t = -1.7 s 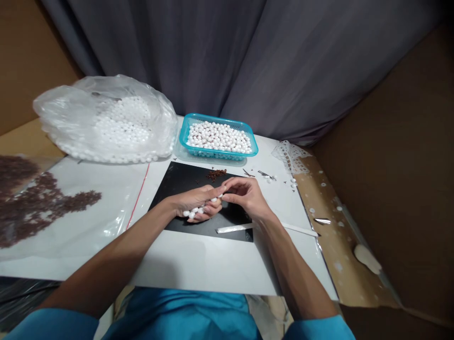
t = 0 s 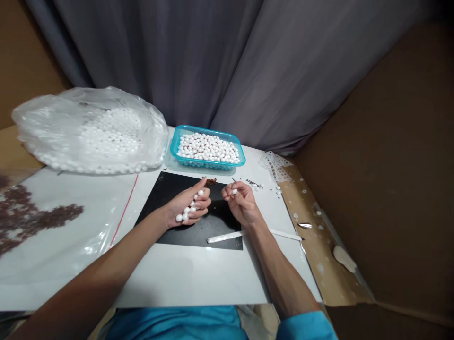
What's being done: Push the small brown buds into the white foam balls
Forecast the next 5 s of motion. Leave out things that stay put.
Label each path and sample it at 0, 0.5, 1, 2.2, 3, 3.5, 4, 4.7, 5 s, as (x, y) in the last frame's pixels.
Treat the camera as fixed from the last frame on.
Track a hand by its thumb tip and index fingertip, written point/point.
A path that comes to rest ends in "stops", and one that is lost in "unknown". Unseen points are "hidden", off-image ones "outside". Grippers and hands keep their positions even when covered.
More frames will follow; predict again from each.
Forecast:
handful of white foam balls: (188, 209) (189, 207) (187, 206) (180, 193) (177, 189) (145, 179) (132, 193) (190, 186) (189, 196)
white foam ball: (235, 192) (223, 199) (217, 200) (264, 186) hidden hidden hidden hidden hidden
left hand: (206, 178)/(199, 198) (207, 178)/(199, 198) (205, 177)/(196, 192) (191, 176)/(184, 181) (187, 172)/(180, 178) (157, 152)/(148, 160) (146, 165)/(136, 174) (197, 175)/(190, 181) (198, 179)/(193, 187)
right hand: (234, 193)/(232, 189) (223, 199)/(221, 197) (214, 201)/(213, 197) (257, 182)/(257, 178) (148, 284)/(146, 271) unknown

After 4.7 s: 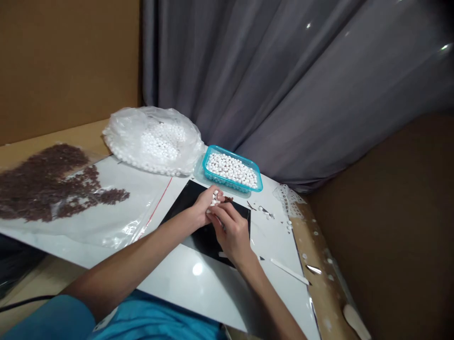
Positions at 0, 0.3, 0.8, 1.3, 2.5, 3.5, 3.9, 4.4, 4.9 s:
handful of white foam balls: (215, 197) (212, 206) (216, 218) (214, 212) (214, 213) (216, 215) (217, 217) (216, 218) (216, 222)
white foam ball: hidden (207, 221) (231, 207) (228, 200) (228, 203) (232, 205) (233, 208) (234, 209) (236, 214)
left hand: (223, 190)/(216, 193) (222, 193)/(217, 199) (235, 202)/(225, 214) (232, 196)/(222, 208) (232, 199)/(222, 209) (235, 202)/(224, 212) (237, 204)/(225, 214) (238, 204)/(225, 215) (238, 208)/(224, 219)
right hand: (215, 213)/(208, 207) (213, 226)/(207, 217) (233, 211)/(230, 205) (241, 199)/(239, 198) (235, 210)/(235, 210) (239, 212)/(237, 210) (238, 212)/(237, 211) (241, 212)/(239, 213) (240, 214)/(237, 216)

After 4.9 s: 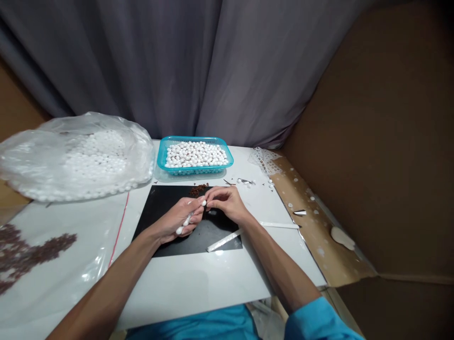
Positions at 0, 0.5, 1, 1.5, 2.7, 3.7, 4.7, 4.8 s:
handful of white foam balls: (185, 222) (185, 224) (186, 221) (187, 224) (183, 224) (184, 222) (178, 204) (177, 204)
white foam ball: (204, 203) (203, 204) (204, 199) (205, 204) (204, 204) (204, 202) (218, 150) hidden
left hand: (205, 197)/(195, 214) (205, 197)/(197, 215) (203, 195)/(196, 211) (206, 200)/(197, 216) (205, 199)/(195, 215) (204, 196)/(197, 211) (184, 183)/(187, 194) (183, 184)/(186, 194)
right hand: (207, 202)/(208, 205) (206, 204)/(207, 203) (208, 201)/(208, 200) (208, 207)/(209, 204) (206, 207)/(202, 199) (204, 205)/(201, 201) (214, 150)/(212, 140) (212, 152)/(208, 145)

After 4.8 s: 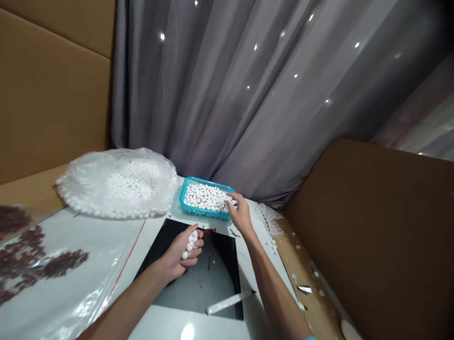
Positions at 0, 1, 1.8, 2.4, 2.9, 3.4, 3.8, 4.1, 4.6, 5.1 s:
white foam ball: hidden (182, 248) (190, 255) (192, 258) (194, 259) (191, 257) (189, 255) (183, 259) (211, 225) (229, 203)
left hand: (201, 223)/(200, 234) (193, 219)/(190, 226) (199, 222)/(197, 232) (201, 223)/(198, 234) (201, 222)/(199, 237) (201, 224)/(198, 239) (196, 224)/(194, 232) (194, 223)/(190, 231) (194, 224)/(193, 230) (190, 220)/(194, 228)
right hand: (229, 199)/(226, 192) (212, 241)/(210, 243) (202, 260)/(197, 261) (197, 262)/(197, 261) (196, 259)/(196, 262) (194, 257)/(197, 260) (193, 257)/(190, 250) (189, 259)/(181, 257) (209, 248)/(201, 244) (226, 199)/(224, 194)

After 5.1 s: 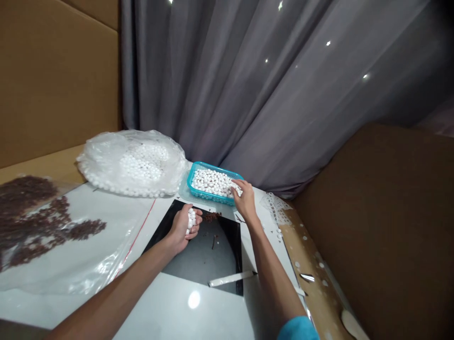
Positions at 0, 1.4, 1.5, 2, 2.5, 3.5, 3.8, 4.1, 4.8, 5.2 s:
handful of white foam balls: (191, 219) (202, 227) (201, 228) (202, 228) (205, 230) stops
small brown bud: hidden hidden hidden (224, 215) (218, 221) (214, 223) stops
left hand: (196, 203)/(200, 211) (213, 210)/(209, 219) (212, 210)/(209, 220) (212, 209)/(209, 223) (215, 211)/(212, 228) (217, 214)/(213, 234) (215, 214)/(213, 235) stops
right hand: (234, 186)/(231, 181) (228, 214)/(224, 214) (227, 214)/(223, 214) (227, 214)/(225, 216) (220, 221)/(219, 223) (215, 223)/(215, 224) stops

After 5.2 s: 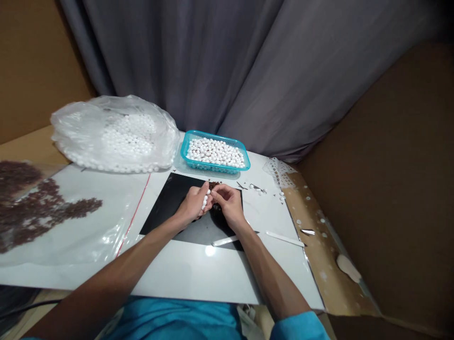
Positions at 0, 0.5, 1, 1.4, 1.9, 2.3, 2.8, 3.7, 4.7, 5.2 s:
handful of white foam balls: (205, 201) (206, 196) (206, 199) (207, 201) (207, 201) (205, 202) (202, 198) (194, 193) stops
white foam ball: (209, 192) (209, 190) (209, 192) (209, 193) (210, 194) (214, 190) (217, 188) (244, 163) hidden hidden
left hand: (211, 181)/(209, 202) (208, 179)/(208, 201) (210, 179)/(210, 203) (212, 184)/(210, 202) (211, 182)/(210, 201) (211, 180)/(213, 199) (206, 177)/(208, 194) (200, 172)/(200, 188) (204, 180)/(204, 193) (205, 181)/(204, 191)
right hand: (213, 191)/(213, 193) (210, 191)/(211, 192) (210, 190)/(210, 193) (210, 193)/(210, 193) (211, 193)/(208, 191) (216, 190)/(213, 189) (217, 189)/(217, 190) (240, 160)/(239, 159) (217, 189)/(215, 189) (218, 191)/(219, 189)

